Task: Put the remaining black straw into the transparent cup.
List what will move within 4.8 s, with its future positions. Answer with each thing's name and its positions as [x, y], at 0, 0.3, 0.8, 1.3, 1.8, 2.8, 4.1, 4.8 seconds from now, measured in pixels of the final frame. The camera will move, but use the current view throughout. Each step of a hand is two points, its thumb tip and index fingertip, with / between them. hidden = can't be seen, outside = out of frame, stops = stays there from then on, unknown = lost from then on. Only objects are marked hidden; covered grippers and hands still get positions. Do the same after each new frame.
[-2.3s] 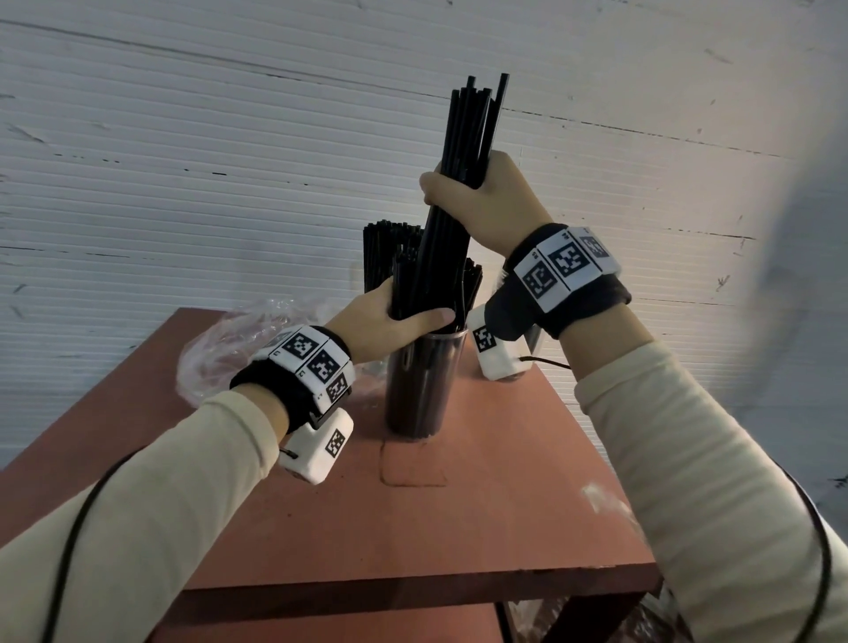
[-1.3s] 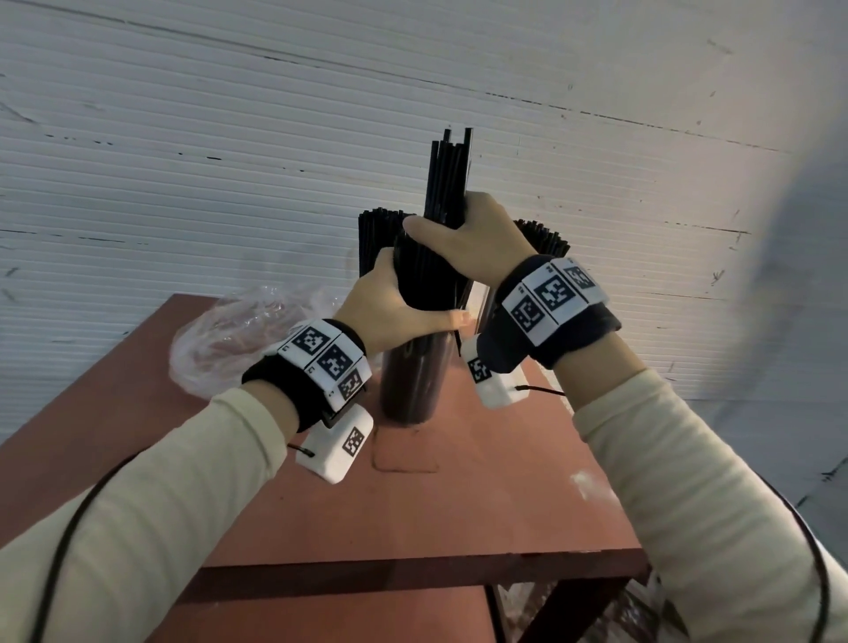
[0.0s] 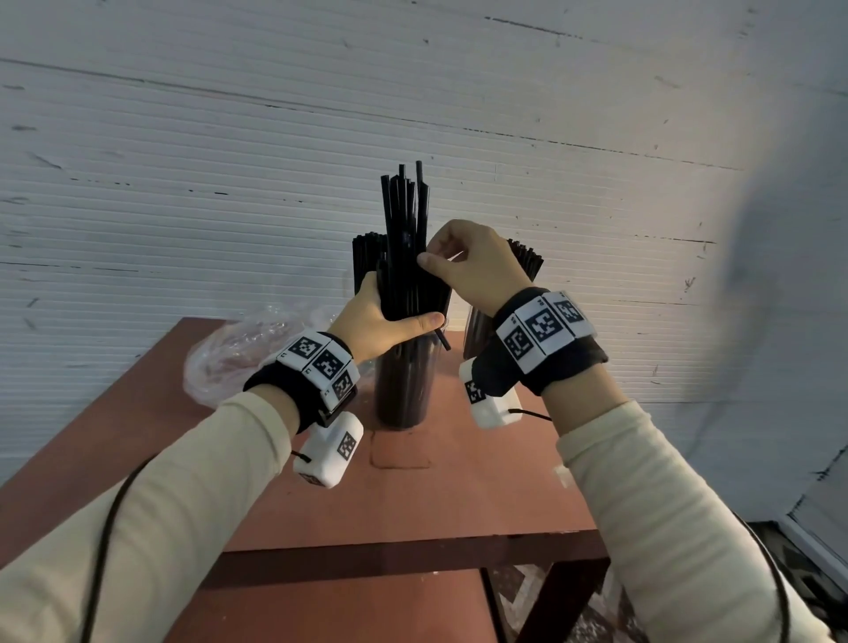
bunch of black straws: [404, 245] [405, 249] [403, 249] [411, 248] [412, 248] [406, 278] [412, 286] [407, 286]
single black straw: [428, 262] [430, 262] [448, 223] [438, 248] [433, 242] hidden hidden hidden
left hand: [438, 316]/[399, 279] [436, 316]/[400, 280] [439, 310]/[406, 275] [428, 344]/[400, 286] stops
right hand: [421, 254]/[430, 253] [435, 256]/[440, 254] [445, 227]/[445, 233] [435, 264]/[452, 179] [439, 235]/[440, 236] [404, 232]/[399, 197] [440, 264]/[444, 245] [434, 261]/[432, 248]

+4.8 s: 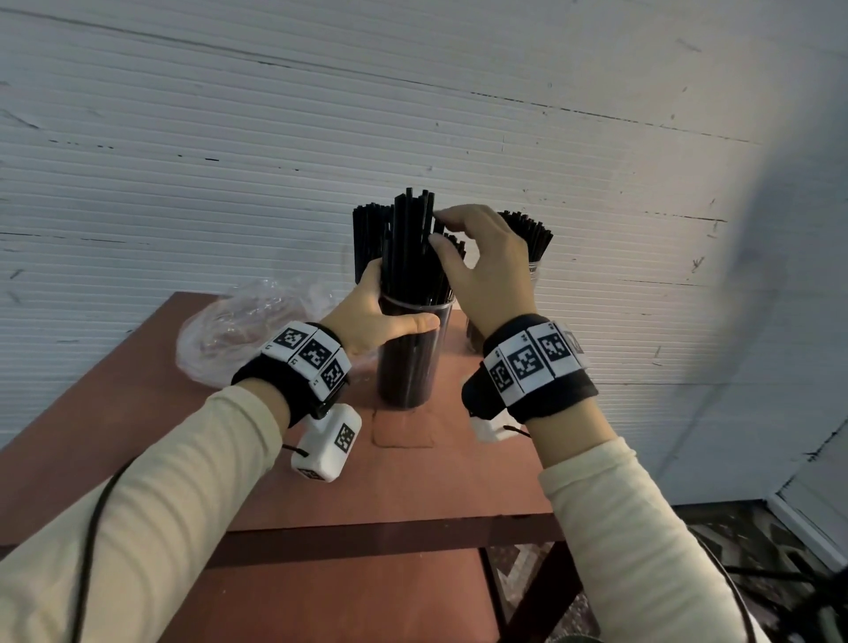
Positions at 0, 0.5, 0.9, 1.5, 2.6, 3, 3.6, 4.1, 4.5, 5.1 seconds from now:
bunch of black straws: [412, 259] [413, 260] [407, 267] [394, 270] stops
left hand: [433, 319]/[400, 262] [435, 316]/[395, 261] [411, 322]/[401, 276] [419, 319]/[387, 277] [406, 323]/[386, 275] stops
right hand: [441, 231]/[439, 218] [436, 252]/[439, 240] [455, 234]/[443, 218] [413, 241]/[407, 229] [427, 240]/[418, 220] [426, 245]/[417, 207] [429, 266]/[424, 249] [424, 233]/[417, 229] [433, 255]/[428, 221] [419, 264]/[419, 269]

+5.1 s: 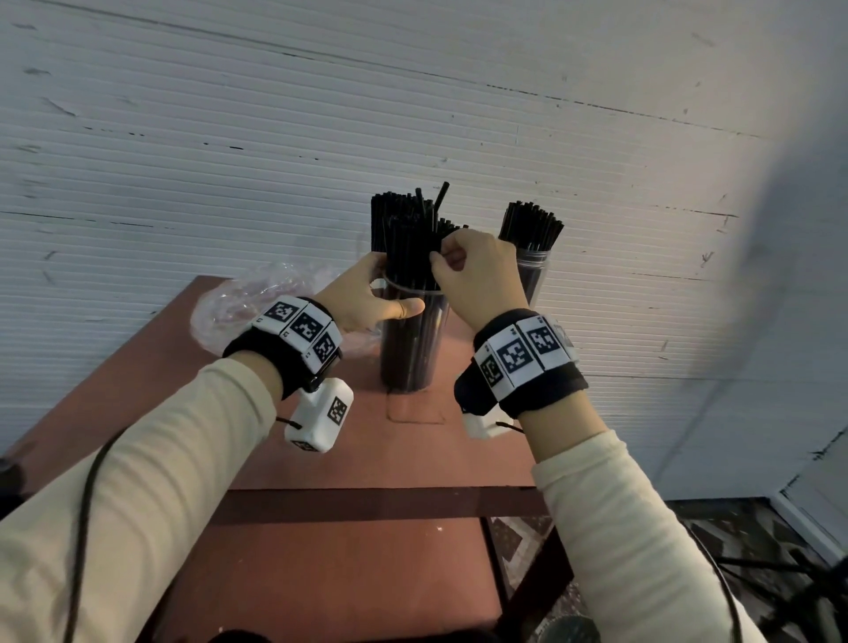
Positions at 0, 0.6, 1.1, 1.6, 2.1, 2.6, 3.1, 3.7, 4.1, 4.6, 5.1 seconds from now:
bent black straw: [437, 206] [437, 206] [437, 206] [484, 202] [449, 235] hidden hidden hidden hidden hidden hidden
right hand: [436, 249]/[436, 254] [430, 243]/[426, 232] [444, 219]/[453, 212] [494, 146]/[491, 158] [449, 239]/[449, 234] [439, 249]/[433, 261] [418, 207]/[423, 190] [427, 260]/[431, 264] [440, 251]/[436, 262] [443, 241]/[440, 204] [447, 241]/[463, 192]

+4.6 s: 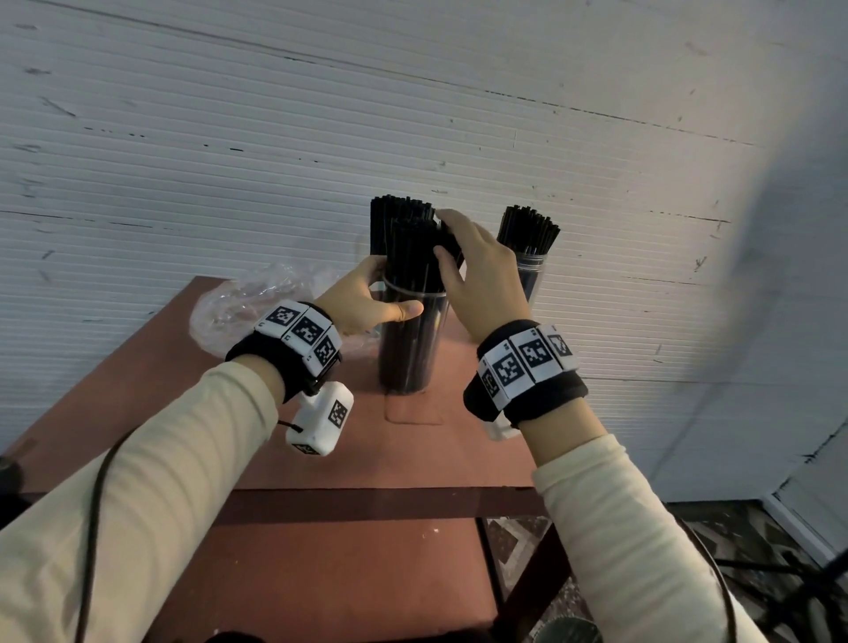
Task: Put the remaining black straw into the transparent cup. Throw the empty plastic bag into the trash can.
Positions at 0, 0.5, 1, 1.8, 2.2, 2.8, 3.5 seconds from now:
bunch of black straws: [413, 261] [413, 261] [439, 260] [460, 238] stops
transparent cup: [409, 343] [409, 343] [426, 337] [446, 290] [444, 282] stops
clear plastic bag: [249, 305] [249, 305] [249, 305] [249, 305] [249, 305] [276, 323] [340, 263]
left hand: [423, 305]/[403, 264] [427, 305]/[405, 263] [434, 305]/[425, 267] [414, 270]/[371, 242] [377, 244]/[354, 213] [313, 329]/[307, 292] [328, 276]/[328, 216]
right hand: [442, 244]/[439, 208] [446, 244]/[462, 196] [422, 293]/[450, 266] [436, 252]/[476, 254] [444, 270]/[476, 272] [326, 362]/[332, 344] [400, 226]/[393, 226]

